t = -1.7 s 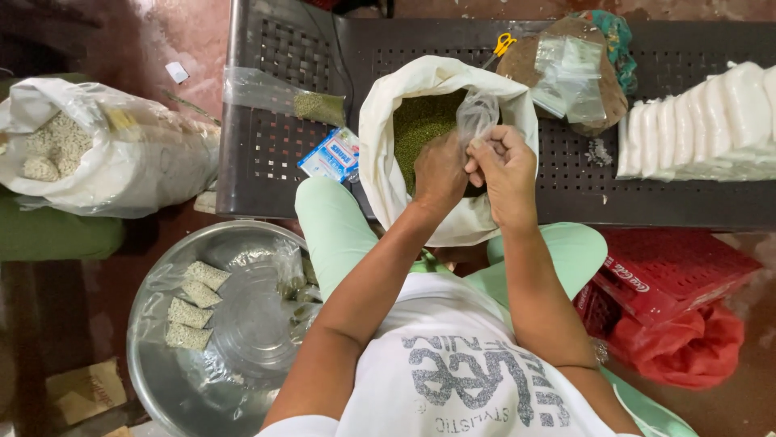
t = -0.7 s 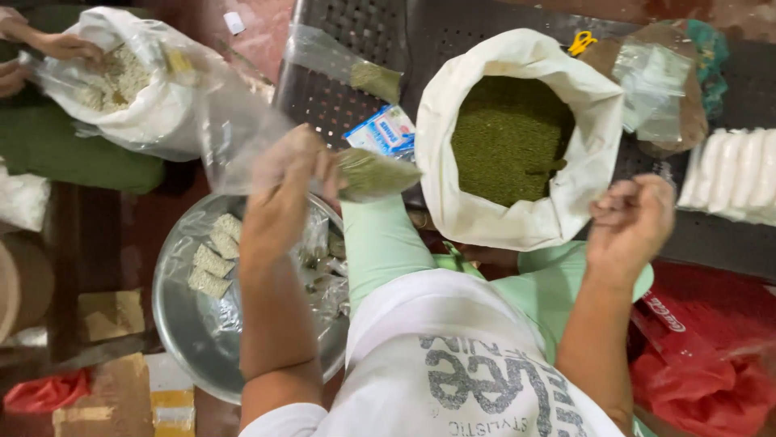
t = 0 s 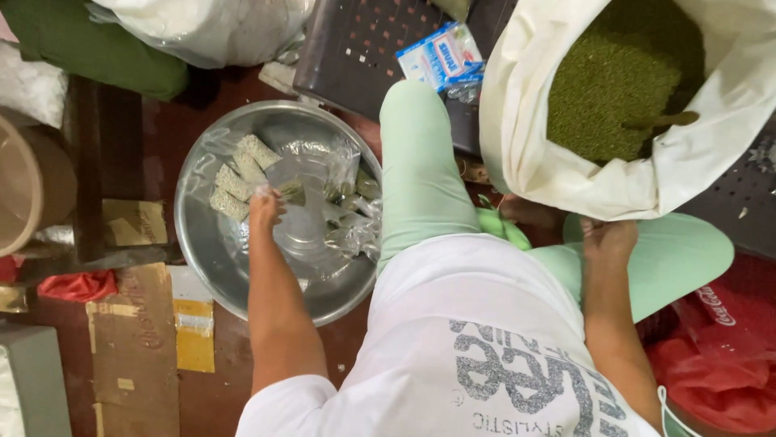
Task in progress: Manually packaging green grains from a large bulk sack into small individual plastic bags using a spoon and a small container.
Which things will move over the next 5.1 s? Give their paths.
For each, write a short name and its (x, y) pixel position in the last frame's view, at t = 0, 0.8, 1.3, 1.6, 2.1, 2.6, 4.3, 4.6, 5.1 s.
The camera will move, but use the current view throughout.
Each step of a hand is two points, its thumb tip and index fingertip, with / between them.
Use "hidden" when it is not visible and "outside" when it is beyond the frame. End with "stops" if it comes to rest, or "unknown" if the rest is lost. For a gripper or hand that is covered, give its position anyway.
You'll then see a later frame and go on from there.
small plastic bag filled with green grains: (285, 193) (322, 219) (326, 222) (329, 216) stops
small empty clear plastic bag: hidden hidden hidden hidden hidden hidden (668, 24) (455, 146) (478, 113)
crinkled clear plastic wrapper: hidden hidden hidden hidden hidden hidden (472, 119) (422, 171) (469, 165)
left hand: (268, 182)/(280, 195) (336, 230)/(335, 232) (341, 226)/(346, 231) (349, 216)/(349, 224) (323, 132)/(330, 131) (395, 77)/(423, 82) (449, 34)/(538, 80) (454, 102)/(491, 96) (468, 83)/(471, 103)
right hand: (617, 205)/(616, 196) (597, 224)/(589, 214) (594, 219)/(581, 220) (667, 223)/(652, 228) (770, 185)/(769, 184) (755, 95)/(738, 97) (592, 152)/(595, 156) (469, 208)/(476, 208) (479, 114)/(500, 56)

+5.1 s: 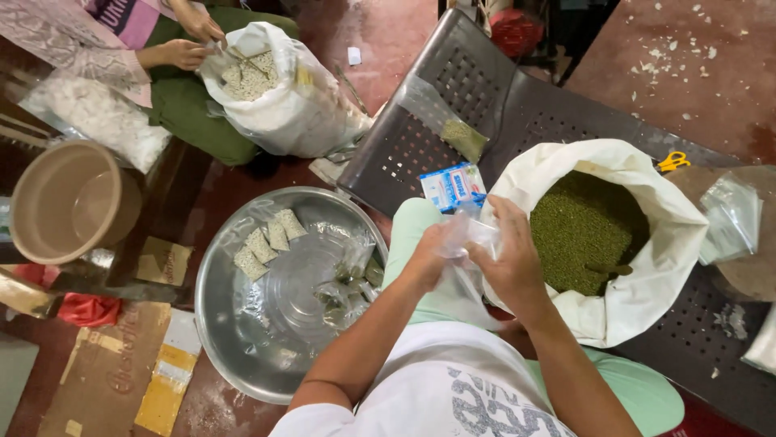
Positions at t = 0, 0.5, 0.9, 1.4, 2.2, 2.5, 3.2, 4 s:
small empty clear plastic bag: (470, 240) (547, 210) (708, 246) (674, 255) (639, 254) (607, 258) (602, 259) (598, 264)
crinkled clear plastic wrapper: (461, 279) (450, 277) (393, 155) (416, 173) (417, 180) stops
left hand: (467, 216)/(468, 231) (472, 215)/(476, 229) (395, 148)/(398, 156) (482, 134)/(489, 114) (621, 268)/(618, 258) (597, 258)/(578, 249) (584, 247)/(576, 247) (591, 295)/(585, 274)
right hand: (467, 242)/(488, 205) (595, 198)/(585, 205) (750, 246)/(746, 250) (724, 266)/(720, 262) (621, 259)/(620, 257) (613, 265)/(610, 264) (608, 266)/(603, 265) (611, 271)/(607, 274)

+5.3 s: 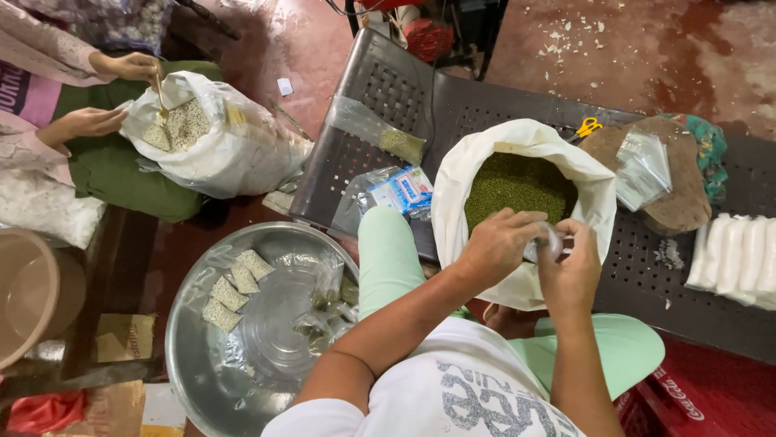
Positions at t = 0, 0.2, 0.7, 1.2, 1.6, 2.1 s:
small empty clear plastic bag: (544, 240) (544, 234) (518, 225) (514, 221) (497, 183) (491, 194)
left hand: (534, 228)/(540, 238) (525, 233)/(552, 225) (525, 245)/(556, 241) (511, 229)/(526, 212) (484, 195)/(498, 172) (480, 202)/(493, 180)
right hand: (542, 233)/(561, 230) (535, 253)/(540, 250) (519, 257)/(525, 251) (539, 242)/(544, 226) (546, 245)/(546, 240) (555, 223)/(551, 226)

